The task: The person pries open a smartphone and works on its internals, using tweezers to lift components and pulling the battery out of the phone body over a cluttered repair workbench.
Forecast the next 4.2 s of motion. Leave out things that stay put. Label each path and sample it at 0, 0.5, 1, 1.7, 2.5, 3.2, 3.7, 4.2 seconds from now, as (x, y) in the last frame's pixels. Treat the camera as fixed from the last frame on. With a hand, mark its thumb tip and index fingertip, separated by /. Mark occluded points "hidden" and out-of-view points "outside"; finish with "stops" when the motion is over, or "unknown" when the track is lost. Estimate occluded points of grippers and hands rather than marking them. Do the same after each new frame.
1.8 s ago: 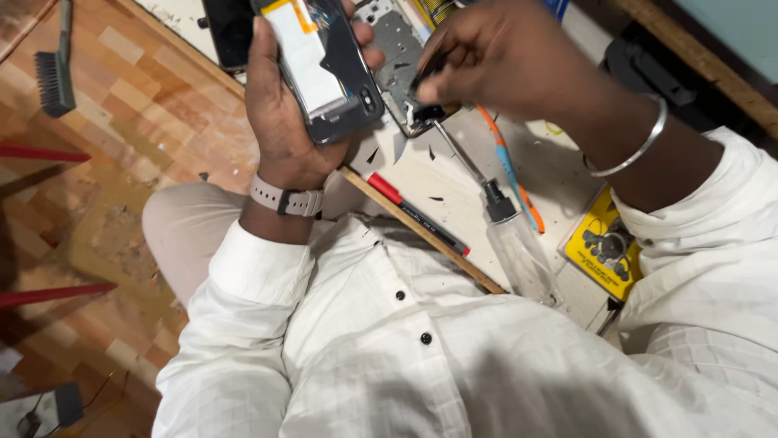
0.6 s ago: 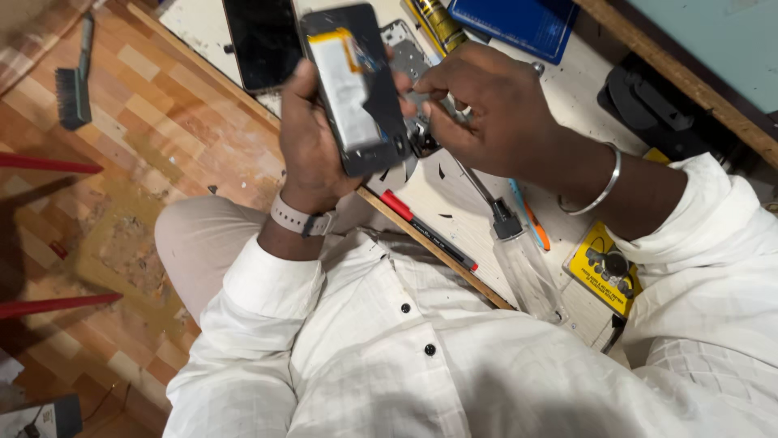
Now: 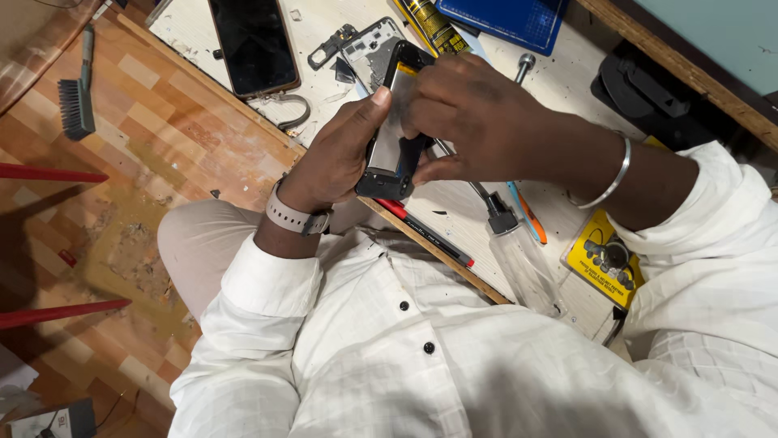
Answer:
black smartphone with broken back and exposed battery: (395, 122) (398, 123) (399, 130) (339, 88) (335, 92) (354, 102) (389, 123) (390, 126)
metal tweezers: (477, 189) hidden hidden (442, 149) (413, 164) (444, 104) (418, 88) (420, 90)
left hand: (411, 155)/(396, 79) (379, 95)/(412, 140) (389, 107)/(408, 144) (284, 75)/(350, 51) (291, 86)/(350, 64) (320, 90)/(371, 66) (385, 123)/(407, 99) (388, 128)/(408, 103)
right hand: (424, 190)/(415, 135) (419, 187)/(418, 139) (416, 188)/(417, 138) (451, 165)/(478, 161) (414, 180)/(425, 163) (452, 129)/(448, 119) (428, 105)/(434, 94) (428, 109)/(430, 101)

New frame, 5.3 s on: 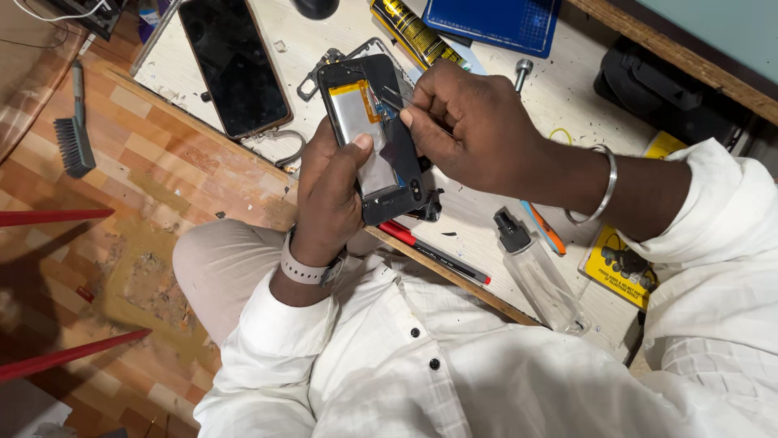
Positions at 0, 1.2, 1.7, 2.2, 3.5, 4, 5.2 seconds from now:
black smartphone with broken back and exposed battery: (372, 139) (371, 141) (374, 144) (344, 127) (340, 120) (363, 127) (378, 143)
metal tweezers: (401, 103) (409, 104) (409, 100) (414, 82) (416, 80) (405, 99) (403, 104)
left hand: (360, 140)/(382, 112) (363, 139)/(384, 111) (370, 140)/(392, 114) (313, 117)/(347, 88) (295, 99)/(374, 89) (331, 113)/(403, 114) (351, 116)/(411, 136)
right hand: (407, 121)/(424, 111) (412, 120)/(426, 110) (412, 116)/(425, 107) (419, 103)/(427, 98) (420, 95)/(420, 83) (416, 115)/(421, 108) (411, 114)/(406, 100)

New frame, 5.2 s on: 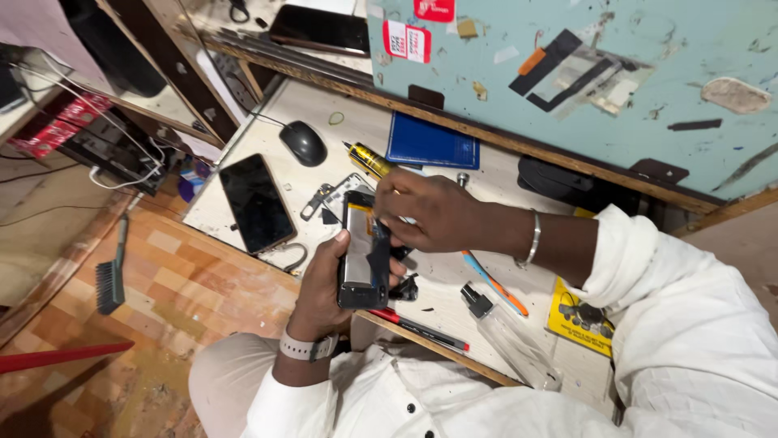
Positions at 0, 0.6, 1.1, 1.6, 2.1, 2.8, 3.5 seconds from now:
black smartphone with broken back and exposed battery: (365, 249) (363, 254) (371, 260) (375, 262) (365, 253) (359, 255) (358, 247)
metal tweezers: (379, 219) (392, 231) (397, 239) (405, 238) (404, 227) (391, 234) (392, 229)
left hand: (341, 233)/(390, 241) (347, 232)/(395, 245) (362, 238)/(407, 244) (366, 238)/(408, 251) (348, 232)/(400, 240) (342, 232)/(394, 241) (338, 226)/(385, 223)
right hand: (387, 225)/(382, 216) (402, 249)/(392, 230) (412, 236)/(409, 231) (416, 239)/(411, 233) (410, 239)/(408, 228) (408, 228)/(390, 230) (406, 215)/(387, 218)

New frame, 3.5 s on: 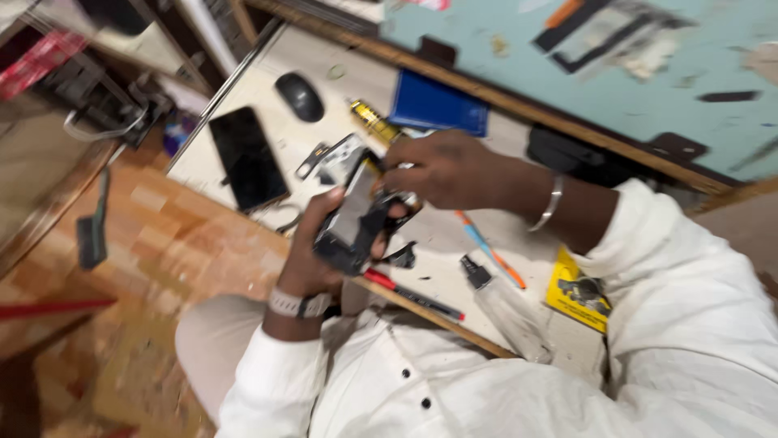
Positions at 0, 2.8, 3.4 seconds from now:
black smartphone with broken back and exposed battery: (355, 213) (323, 189) (334, 192)
metal tweezers: (391, 196) hidden (374, 160)
left hand: (335, 190)/(383, 190) (285, 187)/(329, 159) (314, 192)/(342, 163)

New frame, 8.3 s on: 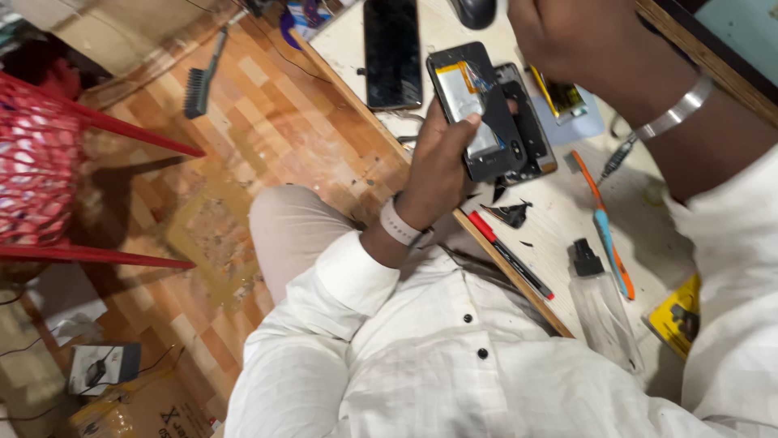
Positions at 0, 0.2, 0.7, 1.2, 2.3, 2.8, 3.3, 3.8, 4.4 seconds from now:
black smartphone with broken back and exposed battery: (475, 112) (477, 116) (460, 98) (458, 115) (465, 114) (467, 113) (472, 122) (464, 124) (466, 129)
metal tweezers: hidden (537, 74) (550, 91) (528, 114) (523, 112) (524, 111) (518, 128) (521, 129) (511, 132)
left hand: (474, 119)/(483, 82) (476, 126)/(482, 84) (460, 118)/(451, 84) (463, 118)/(455, 104) (447, 110)/(455, 66) (451, 110)/(464, 69) (460, 112)/(474, 80) (464, 135)/(474, 88) (463, 132)/(474, 93)
right hand: (533, 21)/(536, 25) (547, 90)/(548, 94) (550, 108)/(561, 99) (528, 129)/(540, 121) (520, 127)/(532, 123) (519, 127)/(532, 121) (510, 139)/(524, 131) (509, 141)/(519, 129) (509, 146)/(523, 140)

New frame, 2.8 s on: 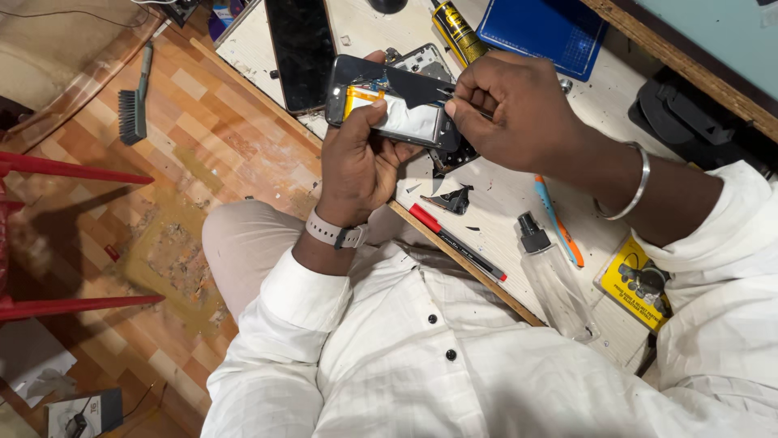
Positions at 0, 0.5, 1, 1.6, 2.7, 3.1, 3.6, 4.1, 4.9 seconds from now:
black smartphone with broken back and exposed battery: (394, 103) (401, 111) (394, 115) (397, 120) (404, 123) (398, 118) (395, 123) (392, 124) (409, 115)
metal tweezers: (452, 92) (448, 111) (449, 112) (440, 117) (451, 114) (437, 111) (437, 113) (442, 114) (458, 99)
left hand: (375, 103)/(383, 56) (385, 103)/(396, 66) (395, 126)/(398, 75) (394, 123)/(399, 81) (399, 128)/(407, 86) (397, 120)/(402, 82) (385, 124)/(395, 86) (384, 121)/(395, 86) (380, 97)/(347, 57)
right hand: (450, 109)/(463, 101) (442, 124)/(454, 113) (440, 127)/(447, 113) (441, 132)/(453, 123) (440, 139)/(444, 109) (435, 128)/(426, 99) (432, 127)/(427, 106) (432, 124)/(429, 105) (440, 110)/(434, 92)

